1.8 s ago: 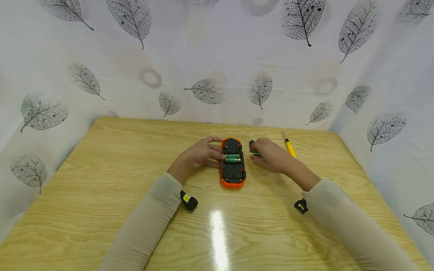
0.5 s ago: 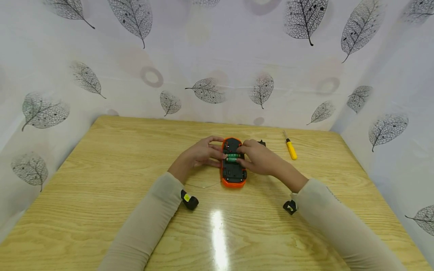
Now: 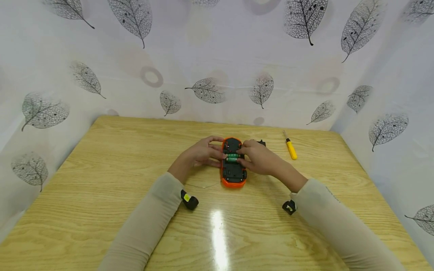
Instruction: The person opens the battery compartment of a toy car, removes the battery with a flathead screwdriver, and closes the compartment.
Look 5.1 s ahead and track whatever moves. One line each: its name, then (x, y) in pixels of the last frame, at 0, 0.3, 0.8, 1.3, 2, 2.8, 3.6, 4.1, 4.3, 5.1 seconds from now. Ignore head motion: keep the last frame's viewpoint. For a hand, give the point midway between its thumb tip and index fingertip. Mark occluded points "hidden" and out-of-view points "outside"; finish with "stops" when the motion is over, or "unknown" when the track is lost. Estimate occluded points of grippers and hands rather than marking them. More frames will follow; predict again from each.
green AA battery: (233, 156) (233, 155) (233, 156) (235, 154) (246, 153) (258, 156) (262, 158) stops
right hand: (236, 159) (237, 160) (237, 159) (239, 156) (250, 155) (261, 157) (265, 160) stops

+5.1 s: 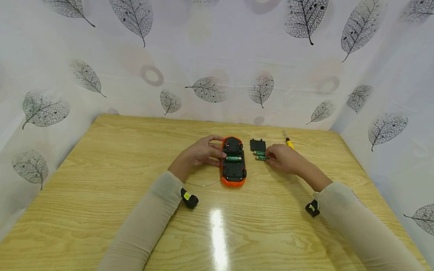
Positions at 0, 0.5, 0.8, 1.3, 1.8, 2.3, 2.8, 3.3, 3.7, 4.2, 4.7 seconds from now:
right hand: (266, 160) (265, 159) (261, 158) (251, 158) (240, 160) stops

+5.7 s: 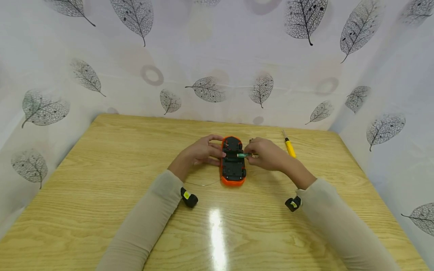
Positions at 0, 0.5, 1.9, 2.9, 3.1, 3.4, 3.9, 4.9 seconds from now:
green AA battery: (243, 155) (256, 156) (262, 164) stops
right hand: (246, 158) (256, 159) (265, 165) stops

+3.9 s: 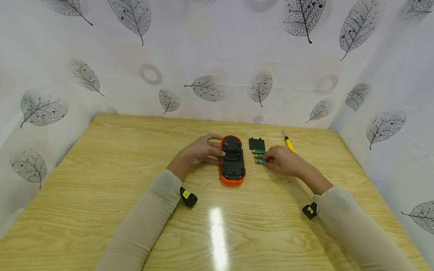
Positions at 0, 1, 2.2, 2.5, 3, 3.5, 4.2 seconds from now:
right hand: (264, 164) (261, 155) (256, 139) (254, 140) (255, 138) (259, 135) (267, 137)

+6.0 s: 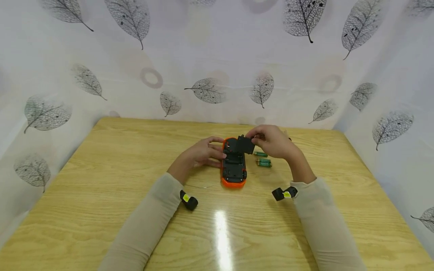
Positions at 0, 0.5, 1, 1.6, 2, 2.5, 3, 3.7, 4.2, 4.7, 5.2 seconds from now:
black battery compartment cover: (245, 145) (242, 147) (239, 151) (237, 152) (235, 154) stops
right hand: (249, 139) (245, 142) (243, 145) (240, 146) (239, 147) stops

